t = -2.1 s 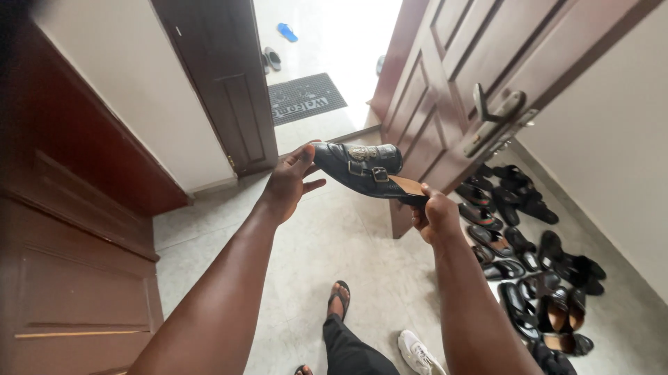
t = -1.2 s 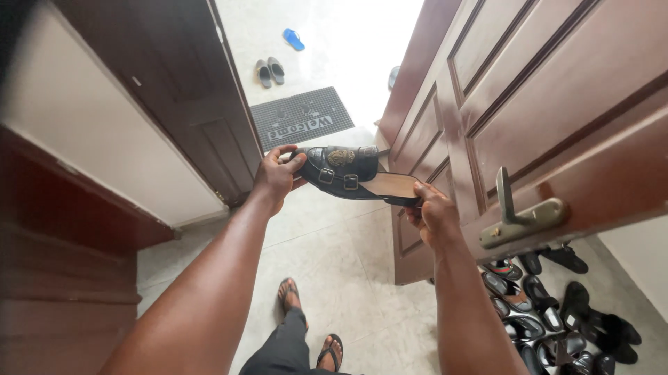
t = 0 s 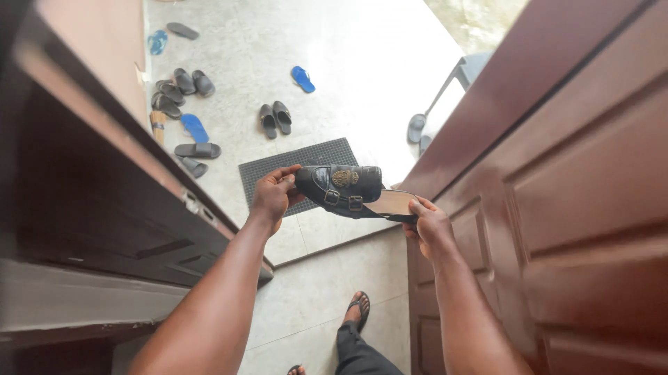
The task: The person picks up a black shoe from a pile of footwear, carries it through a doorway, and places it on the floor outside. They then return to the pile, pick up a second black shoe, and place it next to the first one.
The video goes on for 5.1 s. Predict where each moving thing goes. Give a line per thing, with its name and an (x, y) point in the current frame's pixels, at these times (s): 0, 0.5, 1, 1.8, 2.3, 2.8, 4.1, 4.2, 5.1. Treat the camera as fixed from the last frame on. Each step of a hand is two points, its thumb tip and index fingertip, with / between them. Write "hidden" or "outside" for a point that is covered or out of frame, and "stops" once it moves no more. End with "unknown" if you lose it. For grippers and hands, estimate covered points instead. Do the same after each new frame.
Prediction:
black buckled mule with gold emblem: (355, 195) (348, 119) (344, 88) (354, 51) (345, 53) (338, 68) (288, 103) (286, 105) (292, 153)
left hand: (291, 175)/(301, 169) (293, 109)/(303, 104) (296, 83)/(304, 76) (296, 61)/(293, 57) (291, 61)/(285, 59) (279, 78)/(270, 77) (272, 110)/(264, 108) (273, 111)/(264, 109) (259, 100)/(259, 98)
right hand: (413, 202)/(406, 198) (399, 117)/(394, 122) (386, 80)/(381, 88) (378, 43)/(380, 50) (361, 51)/(359, 57) (350, 63)/(352, 70) (299, 112)/(303, 115) (299, 116)/(301, 118) (310, 88)/(310, 91)

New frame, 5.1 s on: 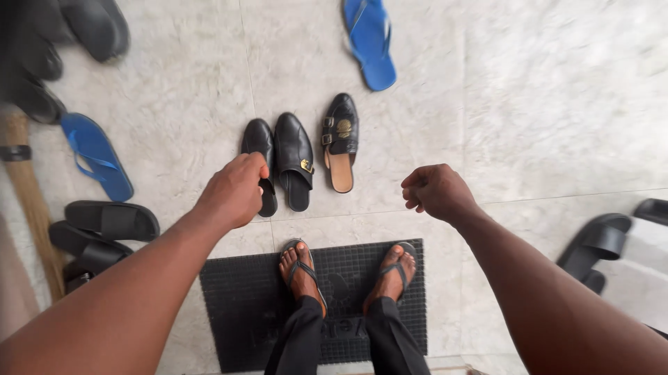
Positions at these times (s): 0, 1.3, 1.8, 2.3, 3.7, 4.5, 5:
left hand: (255, 187)/(258, 178) outside/(666, 56) outside outside outside outside outside
right hand: (409, 190)/(406, 190) outside outside outside outside outside outside

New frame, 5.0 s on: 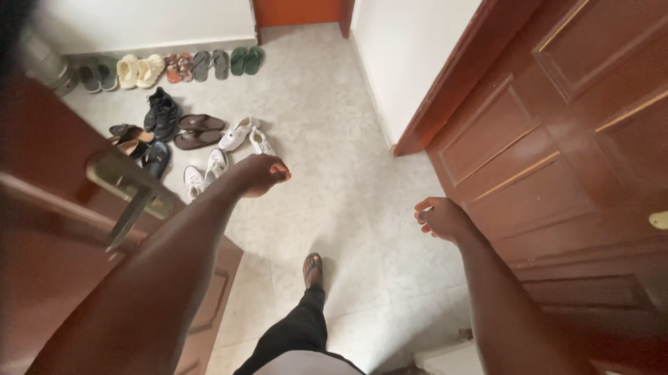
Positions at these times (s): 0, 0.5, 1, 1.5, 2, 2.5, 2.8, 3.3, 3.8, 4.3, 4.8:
left hand: (288, 175)/(286, 174) (270, 122)/(270, 124) (222, 89)/(223, 93) (205, 33)/(203, 35) (188, 2)/(184, 5) outside outside outside outside (26, 5)/(24, 17) (7, 25)/(8, 40)
right hand: (418, 215)/(416, 213) (379, 141)/(379, 142) (336, 76)/(336, 78) (312, 14)/(312, 20) outside outside outside outside outside outside outside

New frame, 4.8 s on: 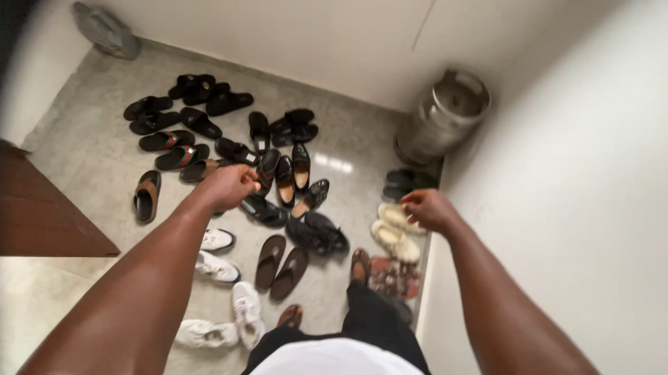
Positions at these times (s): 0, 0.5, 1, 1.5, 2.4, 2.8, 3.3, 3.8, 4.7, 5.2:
black buckled mule with gold emblem: (310, 198) (310, 198) (310, 198) (310, 198) (310, 198) (315, 188) (322, 179) (295, 184) (264, 138) (258, 128)
left hand: (257, 188)/(253, 180) (255, 198)/(247, 192) (247, 215)/(239, 211) (269, 216)/(260, 213) (291, 223)/(283, 221) (296, 226)/(288, 224) (298, 208)/(289, 209) (270, 186)/(252, 198) (206, 168)/(208, 165) (189, 165)/(193, 154)
right hand: (406, 206)/(401, 202) (371, 169)/(370, 169) (355, 166)/(353, 167) (348, 173)/(349, 173) (330, 191)/(318, 192) (319, 188)/(317, 189) (325, 164)/(323, 165) (302, 154)/(300, 153) (301, 91)/(294, 101) (292, 67)/(291, 82)

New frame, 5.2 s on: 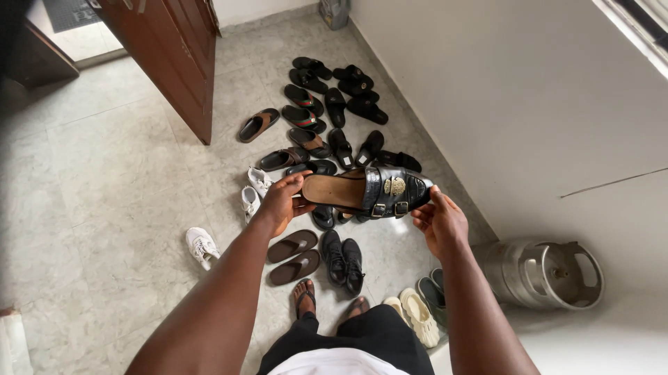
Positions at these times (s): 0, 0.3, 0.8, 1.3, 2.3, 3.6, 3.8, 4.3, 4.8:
black buckled mule with gold emblem: (367, 193) (367, 189) (347, 208) (301, 221) (82, 196) outside outside outside outside
left hand: (301, 179)/(311, 173) (294, 176)/(302, 174) (269, 204)/(276, 202) (220, 228)/(231, 224) outside/(23, 201) outside outside outside outside
right hand: (436, 188)/(424, 195) (435, 181)/(423, 189) (408, 183)/(400, 185) (365, 182)/(360, 184) (214, 155)/(211, 163) (110, 52)/(110, 62) (128, 32)/(131, 42) (100, 18)/(101, 29) outside/(11, 12)

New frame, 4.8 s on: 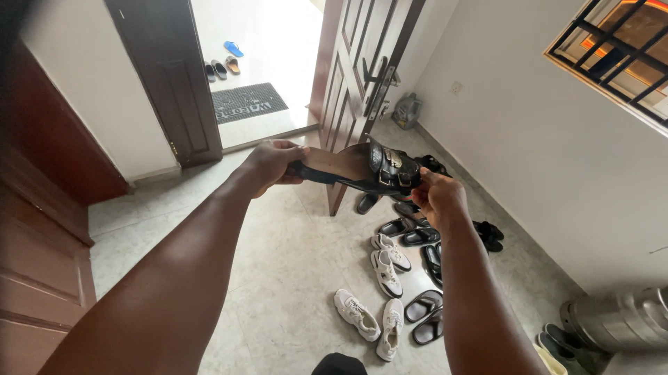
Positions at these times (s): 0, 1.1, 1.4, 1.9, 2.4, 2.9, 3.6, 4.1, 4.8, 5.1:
black buckled mule with gold emblem: (360, 168) (299, 160) (287, 155) (277, 120) (259, 94) (262, 70) (272, 54) (260, 38) (252, 14) (249, 2)
left hand: (307, 148)/(305, 154) (280, 183)/(272, 184) (274, 155)/(265, 160) (258, 109)/(260, 119) (244, 85)/(245, 94) (249, 66)/(247, 74) (259, 47)/(257, 57) (255, 41)/(247, 41) (246, 16)/(239, 16) (245, 2)/(237, 2)
right hand: (424, 168)/(417, 176) (314, 163)/(312, 172) (301, 153)/(297, 157) (288, 118)/(288, 116) (272, 89)/(272, 89) (273, 63)/(267, 66) (283, 49)/(278, 50) (268, 31)/(267, 33) (260, 10)/(258, 14) outside/(256, 2)

